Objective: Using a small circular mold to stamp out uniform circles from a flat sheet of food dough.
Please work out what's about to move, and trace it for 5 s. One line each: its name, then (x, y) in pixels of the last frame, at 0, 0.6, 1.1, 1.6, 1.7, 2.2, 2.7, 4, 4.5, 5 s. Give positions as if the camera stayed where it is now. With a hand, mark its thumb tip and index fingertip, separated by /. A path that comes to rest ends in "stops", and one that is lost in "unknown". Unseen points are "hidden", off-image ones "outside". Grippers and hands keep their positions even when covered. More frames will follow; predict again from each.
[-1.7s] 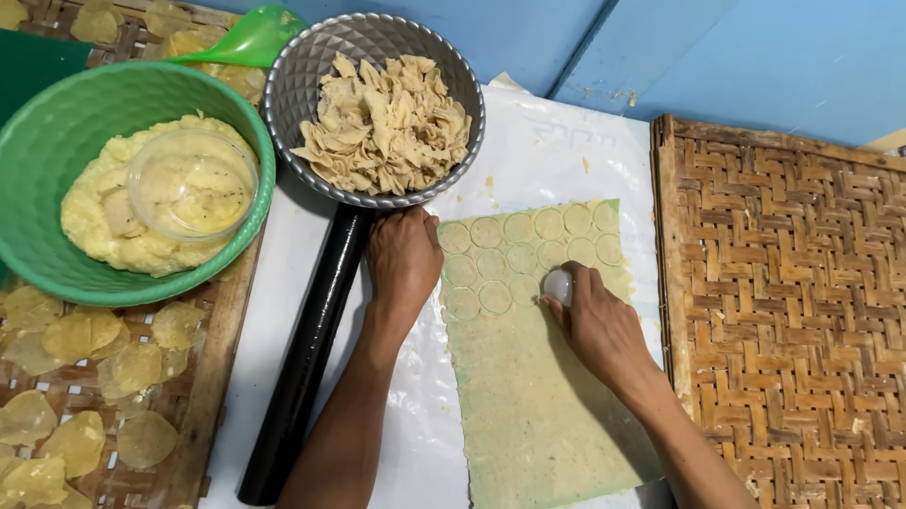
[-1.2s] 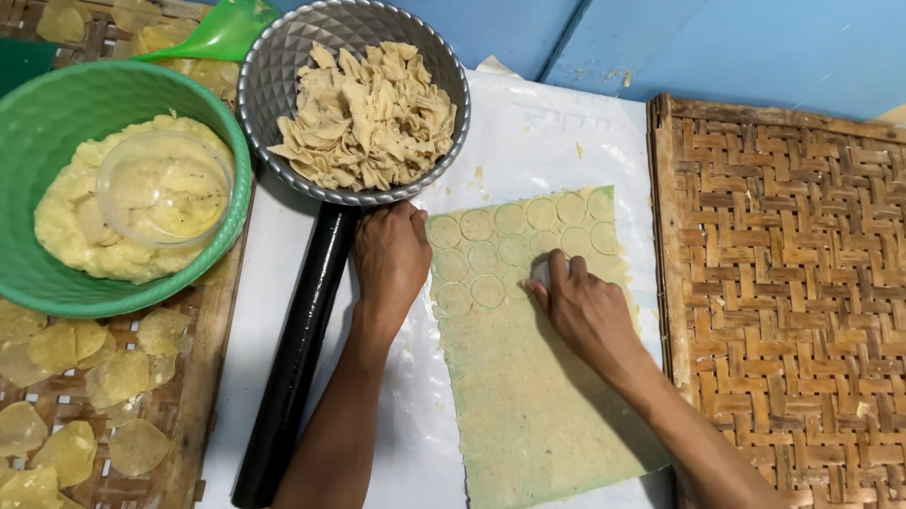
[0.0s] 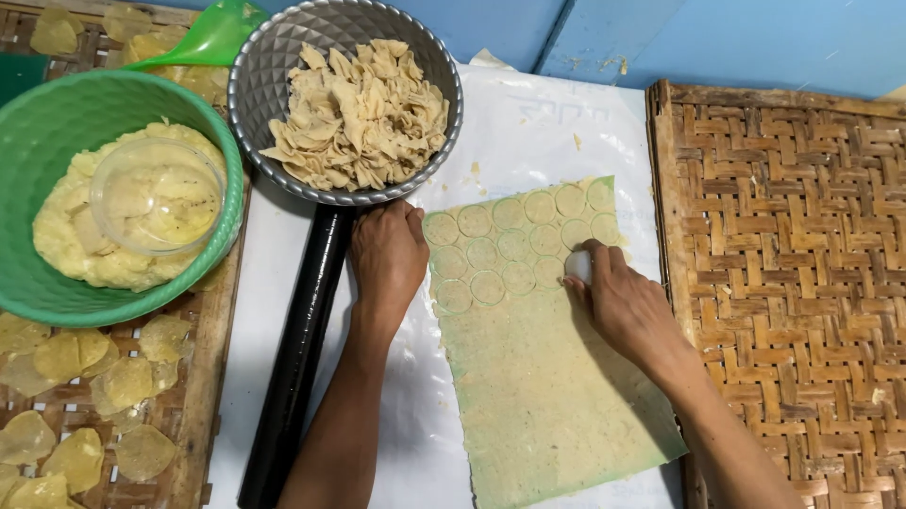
small white circular mold: (579, 266) (576, 264) (596, 266) (613, 261) (611, 260) (612, 264) (632, 232) (460, 291) (453, 291) (460, 288)
left hand: (417, 213)/(414, 226) (417, 214)/(414, 227) (415, 215)/(412, 228) (419, 215)/(416, 227) (418, 214)/(416, 227) (420, 215)/(418, 228) (420, 207)/(419, 230) (429, 215)/(436, 184) stops
right hand: (571, 272)/(587, 253) (563, 276)/(583, 263) (580, 277)/(598, 260) (600, 276)/(618, 250) (599, 271)/(617, 252) (601, 269)/(619, 259) (632, 217)/(626, 214) (451, 307)/(474, 276) (445, 304)/(465, 273) (452, 300)/(469, 269)

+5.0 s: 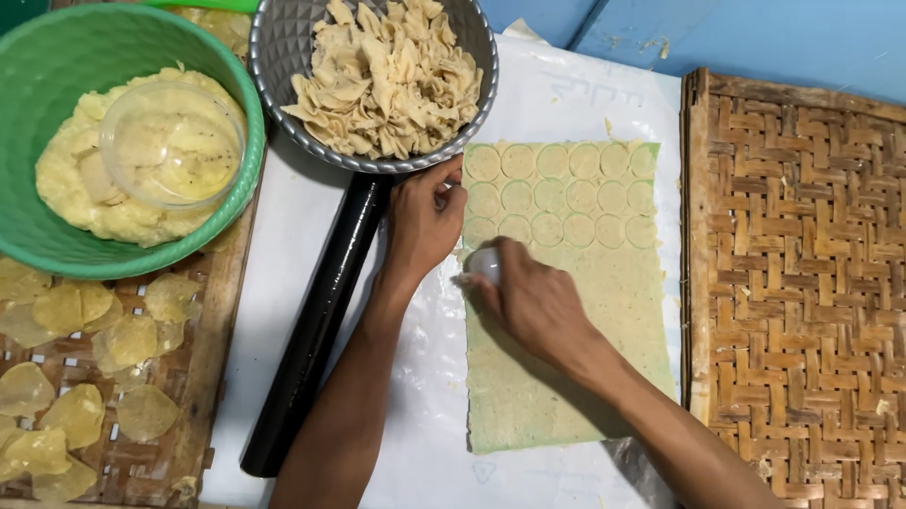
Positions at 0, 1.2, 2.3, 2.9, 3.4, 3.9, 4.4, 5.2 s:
small white circular mold: (484, 266) (507, 263) (544, 259) (575, 253) (582, 264) (578, 259) (616, 262) (609, 264)
right hand: (476, 278)/(494, 247) (495, 276)/(518, 251) (530, 266)/(552, 249) (562, 257)/(579, 245) (568, 272)/(592, 251) (562, 264)/(588, 255) (605, 266)/(623, 254) (595, 265)/(616, 264)

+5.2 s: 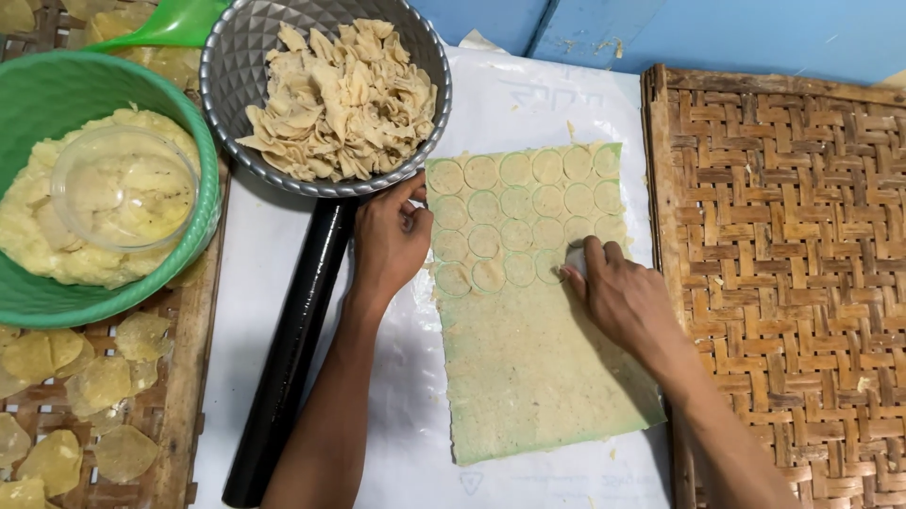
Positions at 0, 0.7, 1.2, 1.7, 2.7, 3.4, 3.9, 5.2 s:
small white circular mold: (578, 262) (623, 270) (617, 258) (611, 258) (642, 184) (482, 275) (463, 278) (499, 274)
flat dough sheet on green plastic: (537, 296) (537, 296) (537, 296) (537, 296) (543, 295) (543, 260) stops
left hand: (420, 214)/(426, 176) (421, 212)/(426, 175) (419, 212)/(425, 176) (420, 211)/(427, 177) (428, 222)/(435, 199) (432, 218)/(432, 163) stops
right hand: (562, 265)/(586, 261) (609, 282)/(631, 263) (606, 265)/(621, 239) (603, 266)/(625, 261) (642, 162)/(629, 188) (469, 296)/(489, 261) (446, 284)/(482, 269) (488, 285)/(509, 257)

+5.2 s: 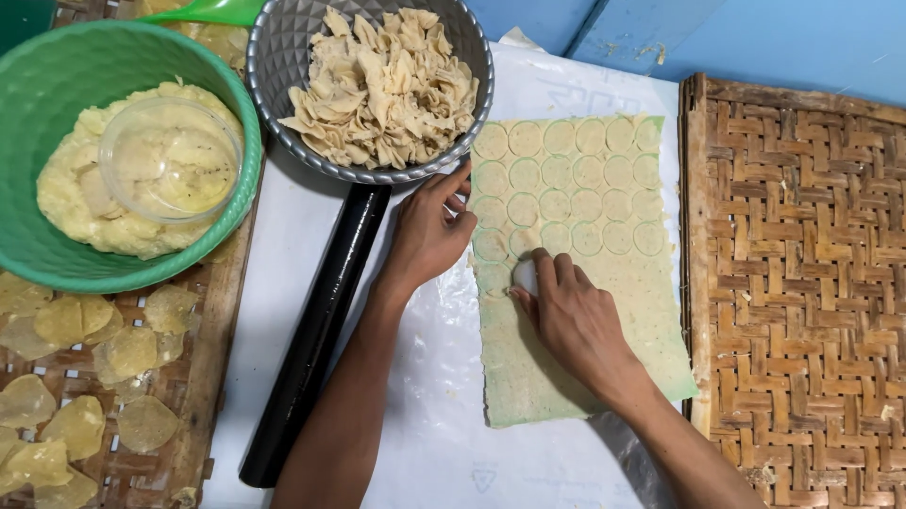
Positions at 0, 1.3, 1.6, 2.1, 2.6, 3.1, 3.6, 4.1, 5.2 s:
small white circular mold: (528, 276) (566, 275) (561, 269) (557, 275) (602, 277) (591, 268) (589, 272) (637, 280) (626, 270)
right hand: (517, 286)/(539, 259) (554, 290)/(576, 262) (545, 273)/(579, 268) (542, 280)/(568, 269) (593, 283)/(614, 263) (575, 268)/(606, 267) (575, 277)/(600, 275) (619, 289)/(645, 270) (610, 274)/(635, 277)

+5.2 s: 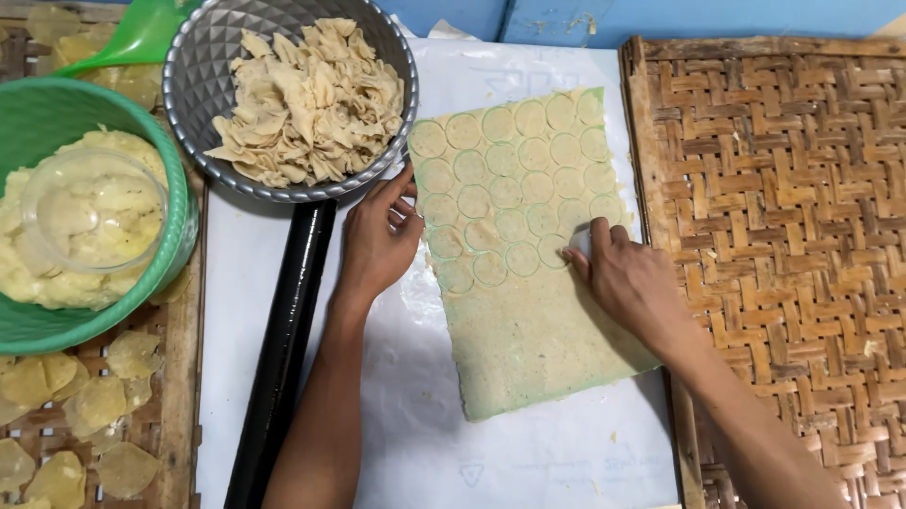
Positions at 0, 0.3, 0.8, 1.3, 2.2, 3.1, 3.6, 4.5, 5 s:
small white circular mold: (583, 245) (625, 243) (620, 241) (616, 241) (624, 132) (468, 298) (454, 301) (499, 293) (494, 289)
left hand: (411, 223)/(409, 169) (412, 223)/(410, 170) (411, 223)/(409, 171) (411, 226)/(411, 169) (416, 220)/(421, 185) (422, 221)/(413, 166) stops
right hand: (567, 252)/(595, 251) (608, 258)/(636, 242) (612, 251)/(635, 234) (605, 253)/(634, 249) (611, 120)/(614, 155) (458, 318)/(477, 279) (444, 317)/(466, 281) (489, 307)/(510, 272) (480, 303)/(504, 269)

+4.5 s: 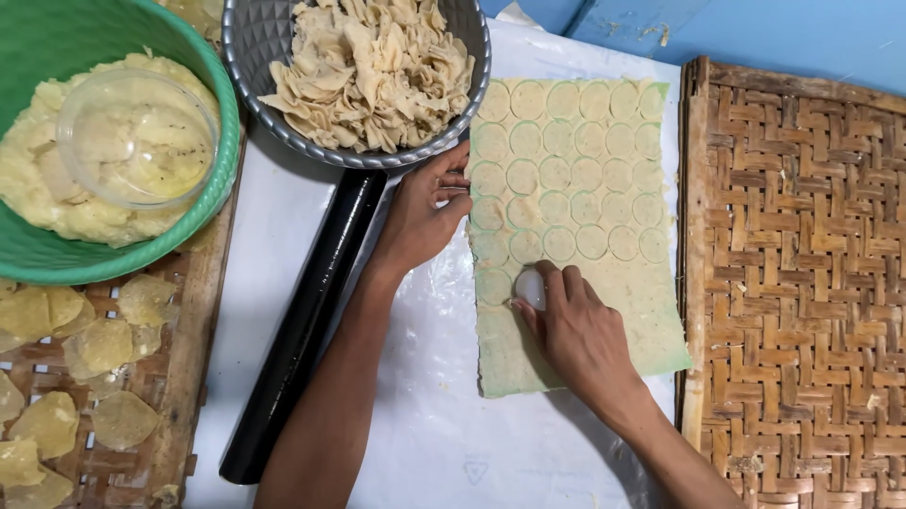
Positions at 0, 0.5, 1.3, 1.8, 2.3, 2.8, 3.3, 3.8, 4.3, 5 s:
small white circular mold: (531, 287) (525, 282) (528, 282) (560, 283) (555, 282) (590, 277) (594, 279) (594, 275) (633, 282) (630, 278)
right hand: (519, 300)/(543, 268) (510, 294)/(537, 264) (517, 288)/(537, 265) (548, 294)/(569, 267) (542, 286)/(565, 270) (579, 278)/(598, 269) (579, 284)/(603, 269) (580, 282)/(605, 276) (618, 296)/(642, 278) (616, 280)/(640, 279)

